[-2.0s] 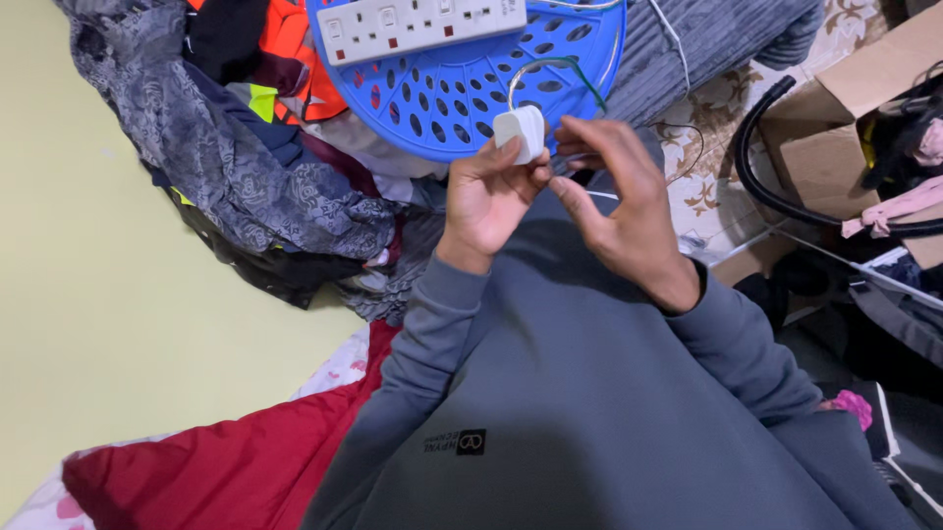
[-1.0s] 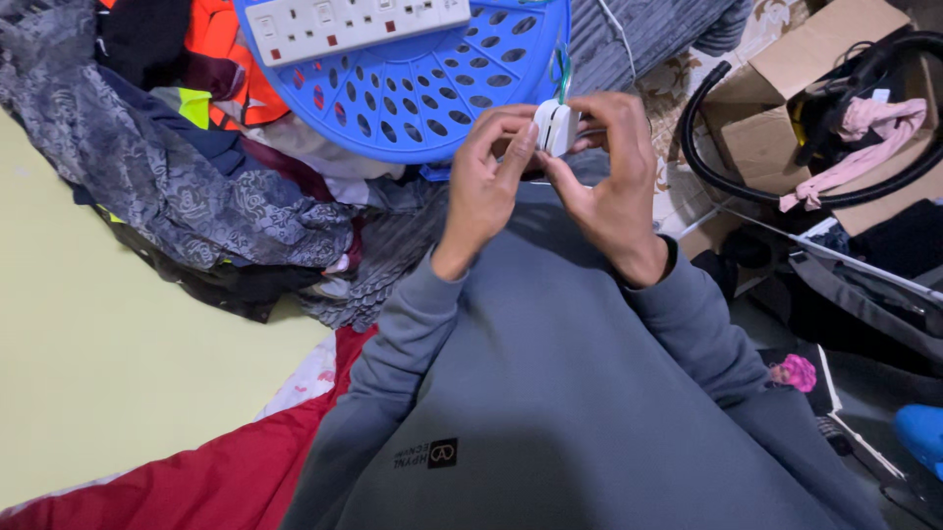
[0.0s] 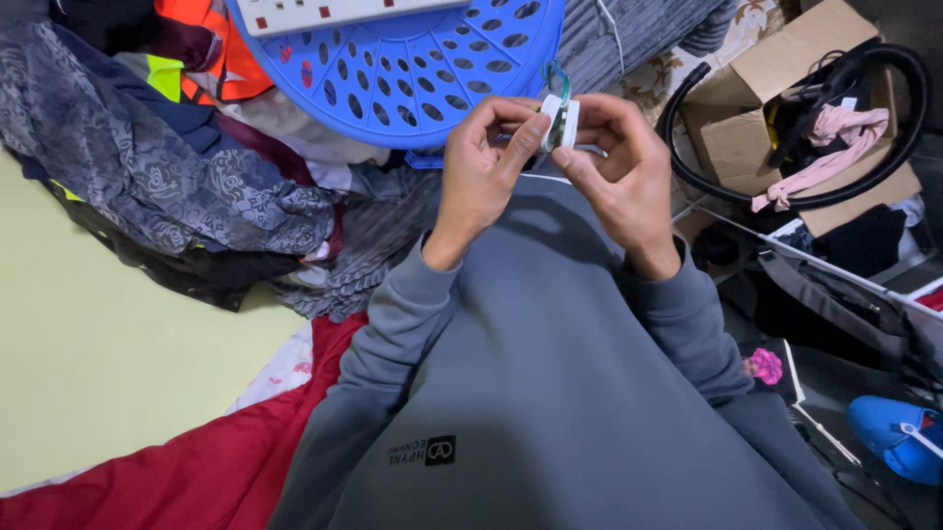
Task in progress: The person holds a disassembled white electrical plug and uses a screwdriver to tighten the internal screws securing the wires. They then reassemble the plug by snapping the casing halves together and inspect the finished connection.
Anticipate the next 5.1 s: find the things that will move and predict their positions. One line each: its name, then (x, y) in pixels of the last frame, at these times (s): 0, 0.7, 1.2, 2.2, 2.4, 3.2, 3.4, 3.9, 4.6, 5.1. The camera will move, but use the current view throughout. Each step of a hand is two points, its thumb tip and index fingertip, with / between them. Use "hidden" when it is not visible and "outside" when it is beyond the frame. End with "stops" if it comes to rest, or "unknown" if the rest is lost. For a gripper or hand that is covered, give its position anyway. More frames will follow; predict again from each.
white plug body with attached wires: (551, 121) (539, 125) (499, 124) (441, 145) (443, 142) (478, 121) (486, 121) (498, 120) stops
white plug cover: (570, 124) (563, 131) (554, 126) (452, 44) stops
left hand: (541, 123)/(536, 120) (521, 118)/(512, 99) (468, 108)/(496, 101) (412, 120)/(454, 122) (411, 116)/(455, 120) (454, 142)/(477, 87) (478, 154)/(486, 86) (496, 154)/(495, 82) stops
right hand: (558, 154)/(576, 101) (571, 149)/(570, 106) (581, 131)/(570, 91) (485, 17)/(500, 12) (503, 27)/(515, 27) (515, 126)/(520, 123) (520, 119)/(527, 123) (529, 118)/(540, 120) stops

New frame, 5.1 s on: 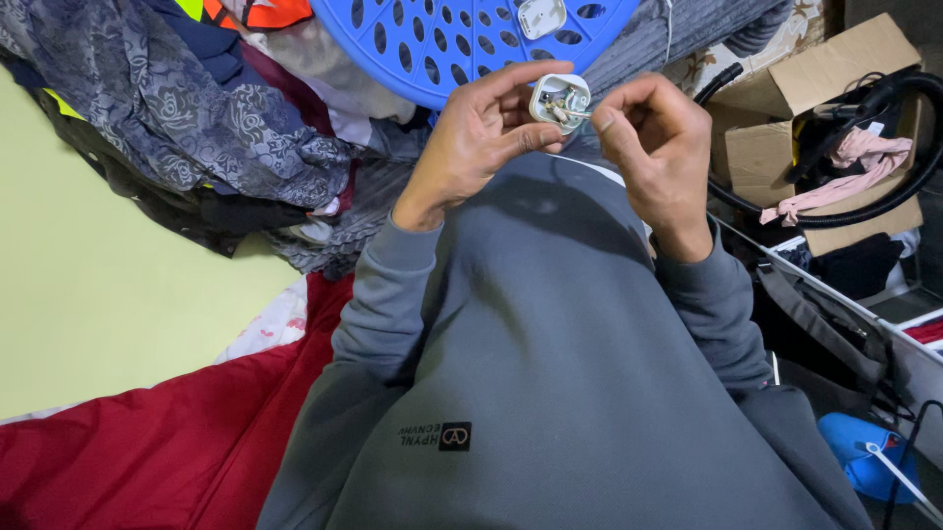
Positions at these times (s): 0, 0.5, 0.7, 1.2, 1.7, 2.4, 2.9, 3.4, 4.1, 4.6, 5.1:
left hand: (557, 134)/(568, 64) (552, 133)/(565, 66) (553, 132)/(570, 62) (556, 129)/(571, 63) (558, 131)/(572, 69) (563, 140)/(579, 80) (554, 148)/(578, 92) (555, 147)/(572, 85) (560, 147)/(579, 84) (563, 161)/(578, 81) (578, 124)/(591, 83)
right hand: (600, 110)/(604, 116) (585, 119)/(601, 113) (587, 118)/(603, 112) (583, 111)/(604, 106) (582, 111)/(601, 103) (592, 125)/(605, 119) (585, 139)/(589, 141) (589, 138)/(595, 142) (588, 131)/(602, 127) (587, 138)/(595, 127) (586, 142)/(598, 132)

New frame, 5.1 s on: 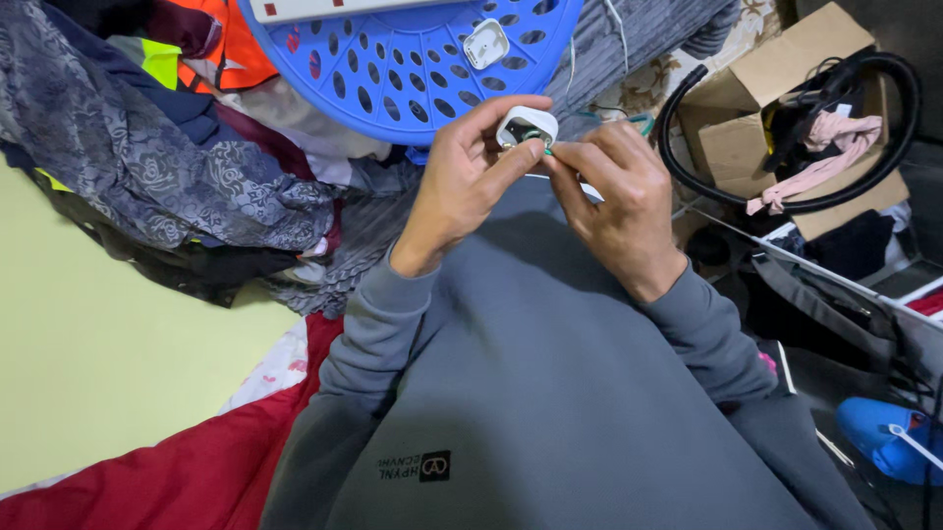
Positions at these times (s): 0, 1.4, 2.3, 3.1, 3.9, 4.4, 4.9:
white plug body with attached wires: (528, 132) (571, 135) (580, 145) (594, 140) stops
left hand: (539, 146)/(547, 105) (576, 161)/(586, 120) (594, 172)/(603, 127) (605, 160)/(618, 128) (606, 165)/(619, 138) stops
right hand: (549, 161)/(558, 152) (595, 162)/(609, 152) (602, 171)/(607, 163) (616, 172)/(620, 176) (619, 170)/(631, 175) (624, 171)/(629, 176) (615, 166)/(631, 174)

